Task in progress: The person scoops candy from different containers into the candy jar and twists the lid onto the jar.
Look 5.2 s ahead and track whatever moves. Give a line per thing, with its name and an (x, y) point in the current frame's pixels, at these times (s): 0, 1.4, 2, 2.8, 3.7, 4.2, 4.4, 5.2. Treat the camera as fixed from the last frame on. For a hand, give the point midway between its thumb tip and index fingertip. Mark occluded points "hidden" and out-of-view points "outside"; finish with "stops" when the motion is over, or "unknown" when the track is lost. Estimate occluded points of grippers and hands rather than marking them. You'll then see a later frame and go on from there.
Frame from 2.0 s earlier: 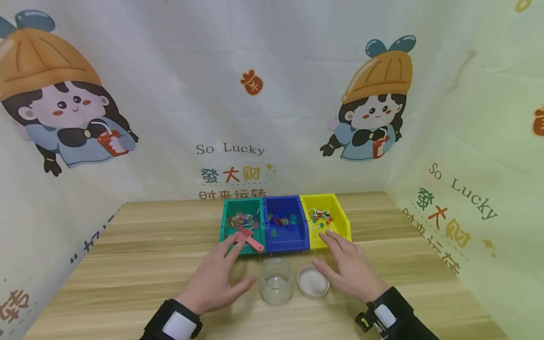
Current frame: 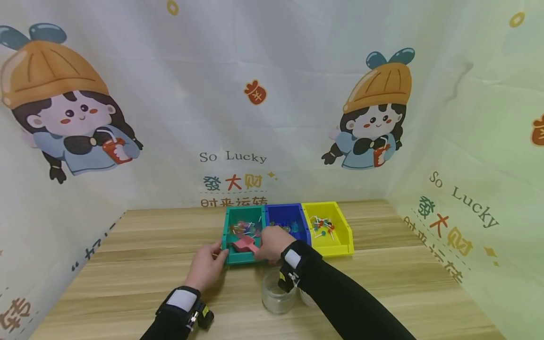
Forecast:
small pink plastic scoop: (246, 245) (242, 230) (236, 226) (235, 228) (243, 226) (249, 225) (251, 224) (254, 223)
scoopful of flat mini lollipops: hidden hidden (233, 225) (233, 226) (240, 222) (245, 222) (248, 220) (250, 218)
right hand: (255, 249) (248, 232) (240, 228) (239, 230) (249, 234) (255, 238) (258, 235) (265, 226)

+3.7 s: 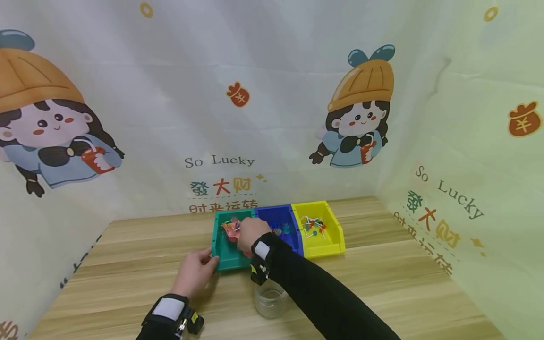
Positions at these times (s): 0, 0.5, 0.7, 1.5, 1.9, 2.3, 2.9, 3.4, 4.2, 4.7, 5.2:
small pink plastic scoop: (234, 230) (238, 230) (240, 228) (243, 227) (255, 226) (269, 231) (284, 242) (296, 252) (296, 267) (291, 270) (290, 268)
scoopful of flat mini lollipops: (231, 227) (235, 226) (238, 224) (240, 222) (250, 222) (264, 227) (278, 239) (290, 251) (289, 266) (283, 272) (268, 291)
left hand: (214, 246) (214, 246) (214, 246) (212, 246) (210, 243) (217, 242) (250, 262) (264, 278) stops
right hand: (240, 238) (245, 242) (248, 240) (255, 230) (267, 228) (280, 233) (296, 242) (308, 249) (309, 255) (301, 254) (301, 252)

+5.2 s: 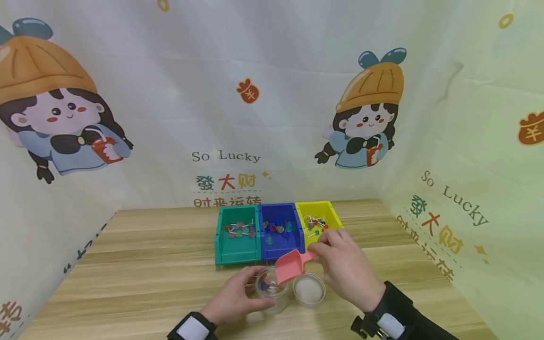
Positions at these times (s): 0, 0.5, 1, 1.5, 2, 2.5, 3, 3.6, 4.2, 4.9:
small pink plastic scoop: (292, 265) (291, 262) (289, 251) (292, 230) (295, 223) (292, 228) (287, 240) (278, 239) (282, 240) (279, 236)
left hand: (266, 276) (267, 276) (262, 267) (234, 233) (212, 226) (215, 229) stops
right hand: (303, 250) (306, 252) (307, 250) (308, 237) (306, 231) (299, 232) (295, 237) (284, 233) stops

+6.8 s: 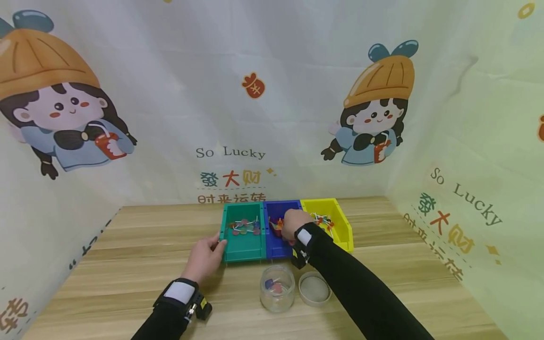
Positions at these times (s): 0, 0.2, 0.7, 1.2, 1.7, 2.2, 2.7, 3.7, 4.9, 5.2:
small pink plastic scoop: (278, 227) (279, 225) (282, 221) (284, 221) (288, 217) (293, 218) (297, 220) (307, 234) (304, 261) (300, 263)
scoopful of translucent colorful candies: (276, 224) (277, 222) (277, 217) (280, 216) (282, 211) (284, 211) (286, 214) (292, 229) (289, 266) (288, 273)
left hand: (220, 230) (220, 231) (220, 231) (220, 231) (221, 233) (220, 231) (227, 231) (261, 268) (271, 274) (271, 274)
right hand: (280, 231) (281, 229) (280, 232) (285, 234) (290, 230) (298, 227) (305, 226) (318, 235) (315, 251) (309, 249)

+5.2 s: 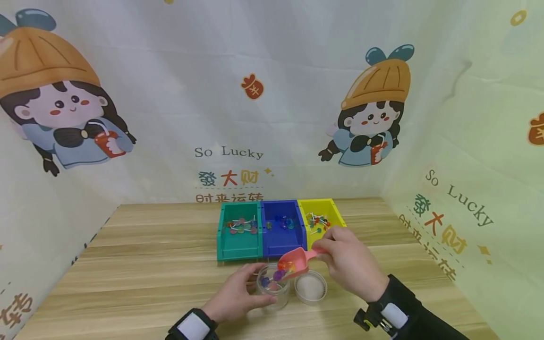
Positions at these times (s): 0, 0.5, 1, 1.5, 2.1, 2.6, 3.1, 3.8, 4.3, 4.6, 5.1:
small pink plastic scoop: (296, 262) (294, 259) (295, 261) (297, 256) (309, 232) (324, 220) (333, 217) (332, 235) (324, 232) (319, 225) (313, 225)
scoopful of translucent colorful candies: (285, 271) (276, 284) stops
right hand: (306, 247) (304, 245) (305, 248) (309, 245) (319, 227) (332, 219) (340, 217) (332, 228) (327, 226) (318, 227) (310, 225)

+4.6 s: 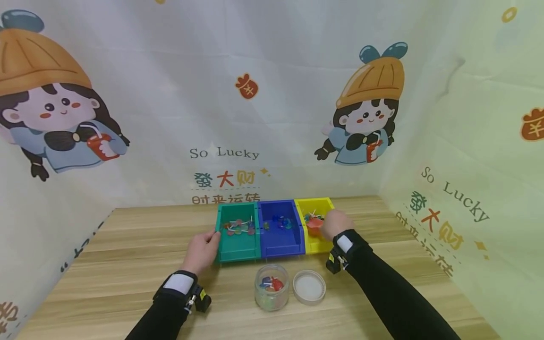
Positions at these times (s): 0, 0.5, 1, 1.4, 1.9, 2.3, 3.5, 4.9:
small pink plastic scoop: (316, 225) (310, 224) (312, 224) (313, 221) (313, 219) (315, 214) (321, 212) (312, 217)
left hand: (216, 225) (215, 226) (216, 226) (216, 226) (216, 226) (217, 226) (221, 223) (257, 267)

